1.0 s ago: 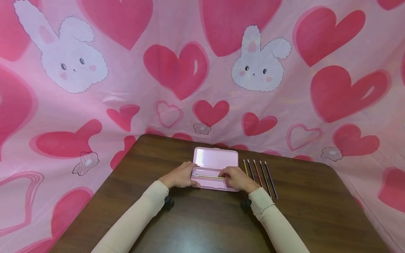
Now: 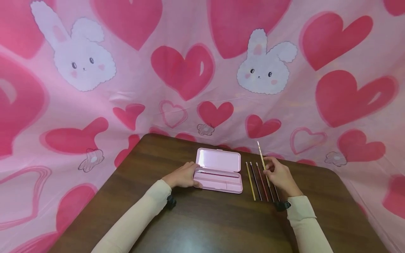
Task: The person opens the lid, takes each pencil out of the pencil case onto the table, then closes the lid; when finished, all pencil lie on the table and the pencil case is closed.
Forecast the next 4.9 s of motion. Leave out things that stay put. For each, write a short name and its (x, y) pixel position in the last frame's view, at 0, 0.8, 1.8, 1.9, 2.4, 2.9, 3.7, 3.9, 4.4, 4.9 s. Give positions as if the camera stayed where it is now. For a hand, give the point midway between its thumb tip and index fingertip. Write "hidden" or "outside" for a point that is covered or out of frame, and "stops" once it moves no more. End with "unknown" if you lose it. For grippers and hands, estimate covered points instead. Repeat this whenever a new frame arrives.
yellow pencil: (264, 164) (279, 183) stops
red pencil: (218, 174) (218, 174) (218, 174) (217, 174) (217, 176) (216, 179) (217, 173) (223, 165) (258, 158) (287, 174)
right hand: (266, 166) (281, 184) (224, 171) (219, 175) (220, 179) (221, 182) (224, 176) (229, 170) (261, 163) (289, 176)

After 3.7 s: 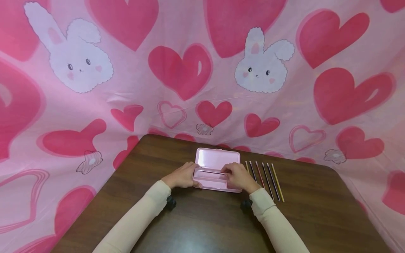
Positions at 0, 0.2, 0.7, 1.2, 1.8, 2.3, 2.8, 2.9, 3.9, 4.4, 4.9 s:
red pencil: (216, 173) (222, 165) (258, 157) (286, 173) (284, 182) stops
right hand: (224, 176) (229, 170) (261, 162) (288, 174) (287, 183) (285, 184) (288, 168) (286, 165) (223, 157) (216, 175) (216, 179)

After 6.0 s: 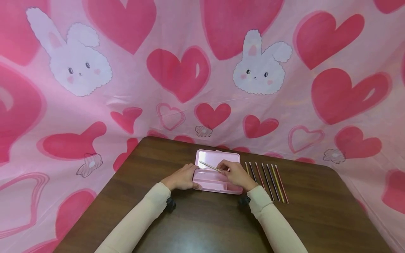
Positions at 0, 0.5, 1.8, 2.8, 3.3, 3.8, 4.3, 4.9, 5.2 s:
yellow pencil: (216, 169) (255, 162) (289, 183) stops
right hand: (219, 172) (255, 161) (290, 181) (289, 181) (289, 181) (288, 171) (255, 151) (238, 155) (239, 155)

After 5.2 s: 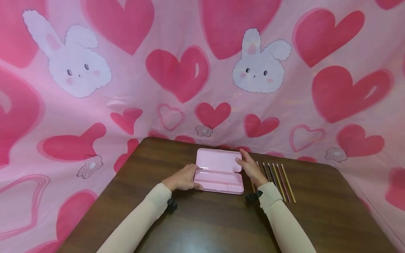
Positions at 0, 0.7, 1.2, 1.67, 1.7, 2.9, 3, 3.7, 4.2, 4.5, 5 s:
pink pencil case: (219, 173) (218, 174) (219, 175) (219, 177) (219, 177) (218, 180) stops
right hand: (239, 154) (236, 156) (234, 162) (233, 164) (233, 164) (232, 178) (232, 178) (232, 183) stops

